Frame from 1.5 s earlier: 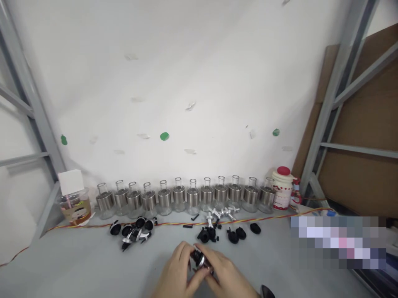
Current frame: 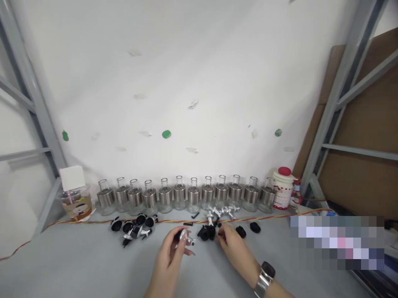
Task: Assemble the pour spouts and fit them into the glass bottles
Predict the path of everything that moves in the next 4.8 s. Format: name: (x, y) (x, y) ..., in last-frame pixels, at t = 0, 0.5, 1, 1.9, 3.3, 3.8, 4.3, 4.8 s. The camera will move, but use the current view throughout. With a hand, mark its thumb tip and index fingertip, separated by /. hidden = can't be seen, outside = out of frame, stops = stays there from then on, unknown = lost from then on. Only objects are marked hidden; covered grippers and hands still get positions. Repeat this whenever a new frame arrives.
silver pour spout with black stopper: (185, 238) (188, 240) (192, 245) (195, 250) (194, 252) (185, 249) (183, 250) (192, 257)
small black spout tip: (218, 236) (208, 232) (204, 244) (207, 250) (195, 238) (188, 237) (188, 241) (197, 245)
black spout flap lever: hidden hidden hidden hidden (219, 218) (216, 214) (210, 230) (208, 253)
left hand: (184, 235)/(186, 228) (189, 236)/(188, 238) (198, 248)/(195, 237) (200, 259)/(197, 242) (196, 242)/(197, 253) (195, 245)/(188, 246) (197, 245)/(195, 245) (201, 257)/(198, 261)
right hand: (220, 235)/(218, 236) (211, 234)/(206, 232) (208, 248)/(199, 242) (210, 252)/(211, 263) (225, 221)/(217, 217) (220, 216)/(218, 218) (212, 229)/(209, 233) (207, 233)/(214, 249)

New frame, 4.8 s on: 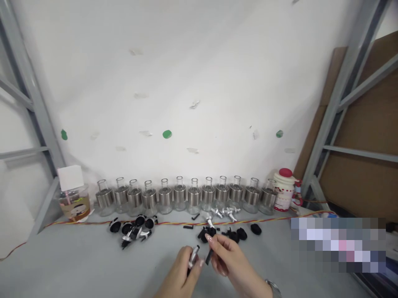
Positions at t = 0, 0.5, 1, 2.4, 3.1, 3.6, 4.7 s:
silver pour spout with black stopper: (192, 260) (191, 259) (196, 272) (196, 264) (201, 265) (199, 264) (157, 221)
black spout flap lever: (209, 256) (211, 256) (207, 266) (200, 261) (203, 261) hidden (160, 217)
left hand: (202, 260)/(198, 264) (203, 260)/(199, 264) (208, 276)/(207, 272) (197, 267)/(200, 268) (201, 264)/(204, 280) (199, 258)/(201, 274) (163, 226)/(164, 218)
right hand: (208, 235)/(215, 251) (207, 243)/(206, 244) (199, 250)/(210, 259) (207, 249)/(211, 268) (207, 255)/(212, 272) (208, 257)/(205, 269) (206, 251)/(209, 264)

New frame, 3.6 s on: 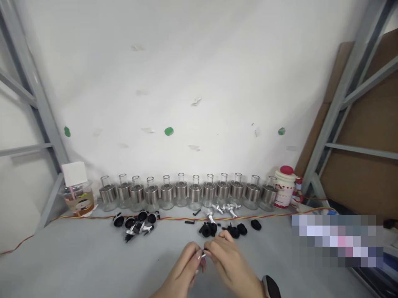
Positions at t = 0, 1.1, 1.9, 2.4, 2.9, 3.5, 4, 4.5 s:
silver pour spout with black stopper: (201, 257) (159, 216) (164, 223) stops
silver pour spout body: (233, 211) (233, 211) (233, 211) (234, 213) (236, 214) (200, 235) (188, 235) (192, 243)
black rubber stopper: (256, 224) (256, 224) (256, 224) (256, 224) (256, 224) (256, 224) (234, 230) (205, 238)
left hand: (201, 251)/(202, 266) (165, 221)/(167, 213) (192, 248)/(196, 232) (195, 253)/(198, 231) (193, 251)/(197, 234) (198, 241)/(200, 233) (196, 235)/(189, 228) (199, 248)/(195, 238)
right hand: (209, 250)/(207, 261) (208, 244)/(210, 257) (221, 230)/(209, 218) (232, 214)/(229, 212) (237, 217)/(235, 214) (207, 239)/(206, 235) unknown

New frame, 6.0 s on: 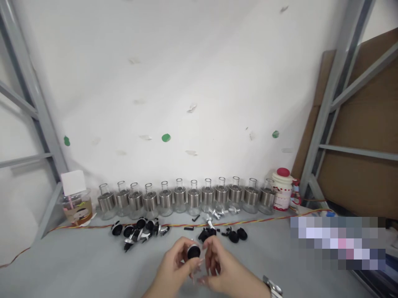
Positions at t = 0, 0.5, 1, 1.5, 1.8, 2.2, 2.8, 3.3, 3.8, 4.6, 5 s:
silver pour spout body: (193, 249) (203, 261) (190, 240) (194, 245) (192, 248) (199, 260) (200, 263) (200, 262) (199, 261) (194, 250) (191, 248)
black rubber stopper: (193, 253) (203, 267) (190, 245) (192, 253) (191, 257) (196, 270) (197, 273) (195, 271) (194, 268) (190, 257) (189, 257)
small black spout tip: hidden hidden hidden (219, 228) (220, 220) (204, 249) (206, 249) (205, 252) (202, 248) (197, 242) (194, 238)
left hand: (199, 259)/(197, 252) (209, 275)/(207, 267) (192, 244)/(191, 237) (199, 251)/(199, 251) (198, 254)/(191, 233) (207, 270)/(203, 266) (208, 274)/(204, 271) (208, 268)/(206, 270) (205, 265)/(203, 272) (200, 253)/(198, 264) (200, 253)/(198, 252)
right hand: (203, 278)/(204, 255) (202, 297)/(199, 279) (222, 232)/(220, 230) (220, 230)/(218, 232) (221, 222)/(220, 224) (204, 246)/(205, 245) (205, 242)/(207, 247) (204, 246)/(205, 255) (206, 246)/(203, 263) (235, 232)/(230, 228) (234, 230)/(232, 231)

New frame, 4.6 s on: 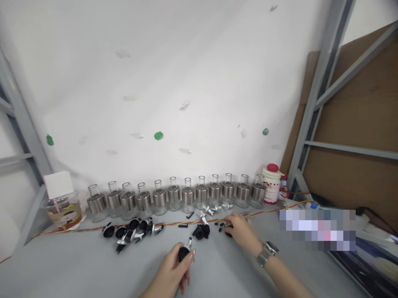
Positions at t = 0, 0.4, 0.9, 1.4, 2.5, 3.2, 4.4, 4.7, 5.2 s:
silver pour spout body: (188, 247) (185, 245) (185, 244) (183, 244) (177, 245) (183, 250) (192, 261) (192, 263) (179, 262)
black rubber stopper: (183, 254) (183, 254) (183, 254) (178, 253) (174, 254) (179, 260) hidden hidden hidden
small black spout tip: (191, 238) (188, 235) (188, 235) (186, 235) (182, 236) (188, 240) hidden hidden hidden
black spout flap lever: hidden (223, 224) (227, 214) (227, 209) (208, 230) (208, 239) (194, 260) (194, 259) (186, 247)
left hand: (194, 249)/(192, 260) (194, 250)/(192, 249) (194, 250)/(192, 247) (190, 241)/(188, 250) (188, 241)/(184, 243) (193, 248)/(190, 256) (197, 261)/(201, 272) (197, 261)/(202, 273) (185, 239)/(183, 268)
right hand: (228, 226)/(223, 223) (227, 225)/(225, 226) (226, 213)/(225, 213) (229, 204)/(232, 210) (212, 228)/(209, 223) (208, 230)/(209, 230) (199, 255)/(200, 252) (199, 255)/(201, 253) (208, 228)/(201, 224)

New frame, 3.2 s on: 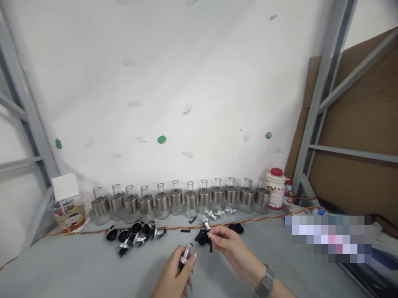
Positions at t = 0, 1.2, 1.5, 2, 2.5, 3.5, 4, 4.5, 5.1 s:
silver pour spout body: (185, 256) (194, 267) (194, 269) (181, 267) (174, 255) (164, 236) hidden hidden (144, 252)
black rubber stopper: (182, 266) hidden hidden hidden hidden hidden hidden hidden (138, 249)
black spout flap lever: (211, 245) (196, 266) (197, 265) (188, 252) (181, 243) (169, 227) hidden hidden (148, 257)
black rubber stopper: (238, 228) (238, 228) (238, 228) (238, 228) (238, 228) hidden hidden (239, 227) (223, 220)
left hand: (196, 254)/(193, 262) (200, 267)/(204, 279) (200, 267)/(205, 280) (188, 244)/(186, 274) unknown
right hand: (211, 235)/(212, 235) (202, 261)/(203, 258) (202, 261)/(204, 259) (211, 234)/(204, 229) (214, 226)/(210, 226) (228, 216)/(228, 215) (231, 214)/(228, 213) (242, 231)/(236, 223) (224, 222)/(223, 221)

